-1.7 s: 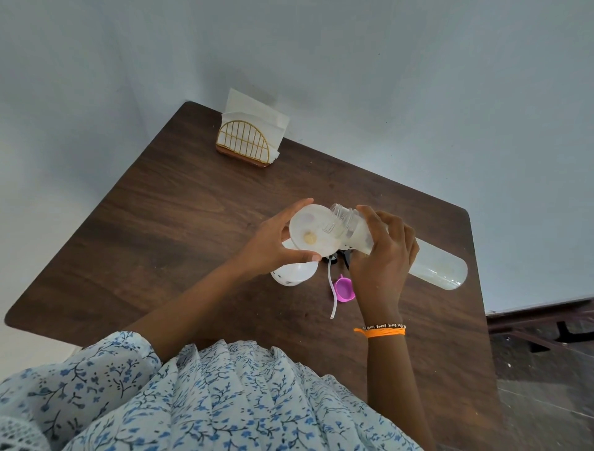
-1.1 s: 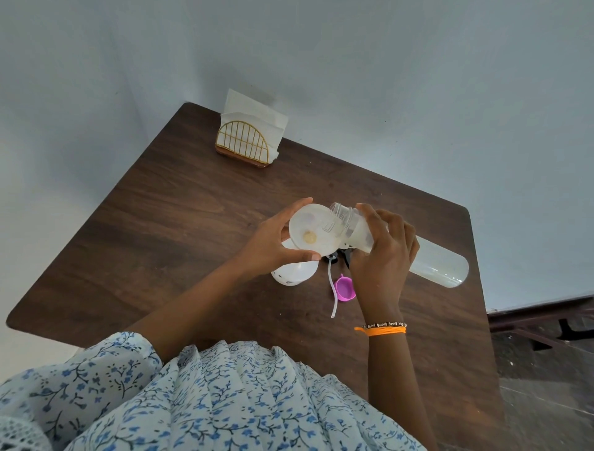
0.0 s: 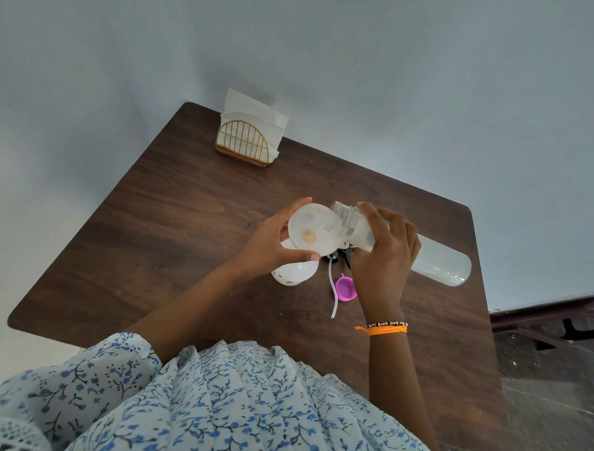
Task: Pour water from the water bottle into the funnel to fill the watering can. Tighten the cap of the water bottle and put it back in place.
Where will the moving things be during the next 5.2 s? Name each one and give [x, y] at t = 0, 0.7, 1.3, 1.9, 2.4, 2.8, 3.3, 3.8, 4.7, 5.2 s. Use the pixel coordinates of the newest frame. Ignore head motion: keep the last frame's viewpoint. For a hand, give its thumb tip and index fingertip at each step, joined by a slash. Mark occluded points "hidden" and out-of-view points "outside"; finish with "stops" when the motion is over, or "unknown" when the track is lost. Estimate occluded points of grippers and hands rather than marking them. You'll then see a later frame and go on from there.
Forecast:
clear plastic water bottle: [400, 245] [402, 245] [402, 246] [403, 246] [403, 246] [402, 245] [401, 244] [401, 208] [410, 109] [386, 109]
left hand: [319, 253]/[310, 199] [320, 253]/[310, 197] [321, 252]/[310, 197] [321, 253]/[310, 197] [320, 253]/[309, 198] [321, 253]/[311, 198] [322, 253]/[311, 198] [322, 252]/[308, 192] [380, 178]/[368, 132] [366, 174]/[354, 131]
right hand: [354, 243]/[363, 205] [355, 244]/[364, 206] [357, 246]/[363, 207] [358, 246]/[364, 206] [358, 244]/[364, 206] [353, 243]/[362, 207] [357, 241]/[366, 203] [376, 201]/[411, 176] [407, 68]/[436, 61] [401, 176]/[400, 168]

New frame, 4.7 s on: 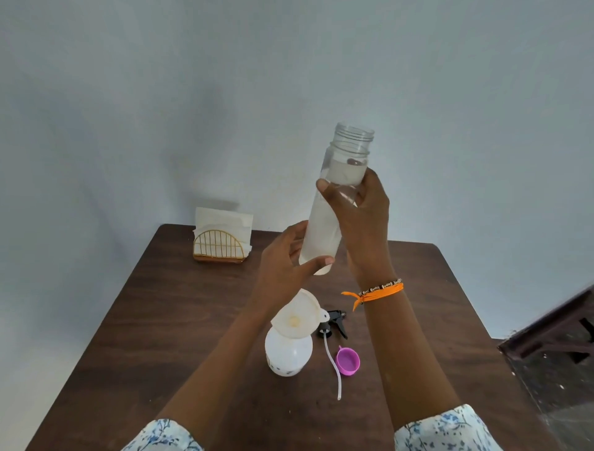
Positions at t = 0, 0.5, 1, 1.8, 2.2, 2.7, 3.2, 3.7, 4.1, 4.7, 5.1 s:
clear plastic water bottle: [334, 201] [318, 203] [316, 210] [316, 204] [313, 184] [323, 179] [327, 180] [327, 165] [329, 161] [335, 178] [327, 174]
pink bottle cap: [347, 361] [347, 361] [344, 361] [357, 217] [382, 103] [362, 81] [349, 88] [361, 71] [357, 60] [359, 79] [357, 79]
left hand: [332, 256]/[312, 222] [320, 255]/[301, 224] [319, 262]/[299, 231] [317, 252]/[294, 219] [319, 233]/[291, 196] [320, 229]/[297, 190] [325, 232]/[306, 189] [323, 215]/[302, 174] [330, 213]/[307, 172] [331, 227]/[321, 185] [324, 223]/[306, 182]
right hand: [318, 180]/[339, 167] [351, 246]/[349, 240] [347, 367]/[341, 347] [352, 225]/[356, 202] [377, 113]/[392, 113] [350, 98]/[355, 73] [366, 89]/[343, 75] [377, 64]/[351, 58] [367, 58]/[362, 52] [355, 76]/[344, 68] [377, 76]/[350, 65]

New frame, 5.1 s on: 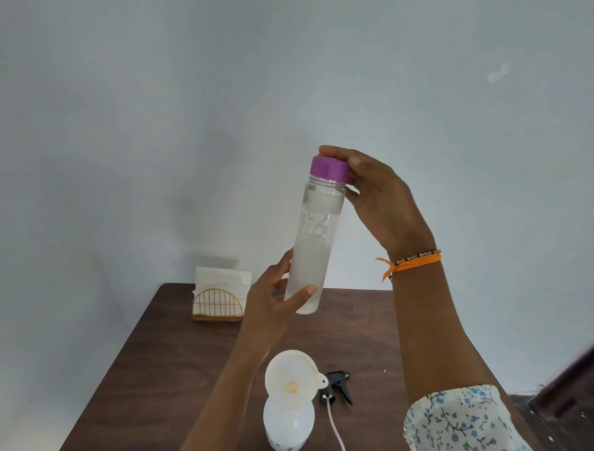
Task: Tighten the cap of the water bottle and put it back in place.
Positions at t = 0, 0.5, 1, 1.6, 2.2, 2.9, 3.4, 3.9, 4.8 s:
clear plastic water bottle: [316, 239] [313, 236] [314, 234] [312, 232] [314, 233] [322, 237] [328, 237] [327, 239] [288, 271]
pink bottle cap: [329, 169] [323, 166] [326, 164] [322, 162] [326, 161] [344, 165] [338, 157] [338, 166] [294, 237]
left hand: [315, 285]/[296, 247] [313, 283]/[293, 244] [314, 281]/[294, 242] [313, 278]/[292, 241] [315, 279]/[296, 242] [315, 283]/[299, 245] [326, 288]/[320, 249] [324, 284]/[317, 247] [283, 302]/[274, 281]
right hand: [349, 160]/[325, 153] [344, 162]/[329, 148] [334, 158]/[330, 139] [321, 168]/[335, 140] [341, 152]/[332, 135] [321, 167]/[335, 133] [330, 153]/[321, 139] [332, 160]/[327, 151] [280, 247]/[294, 230]

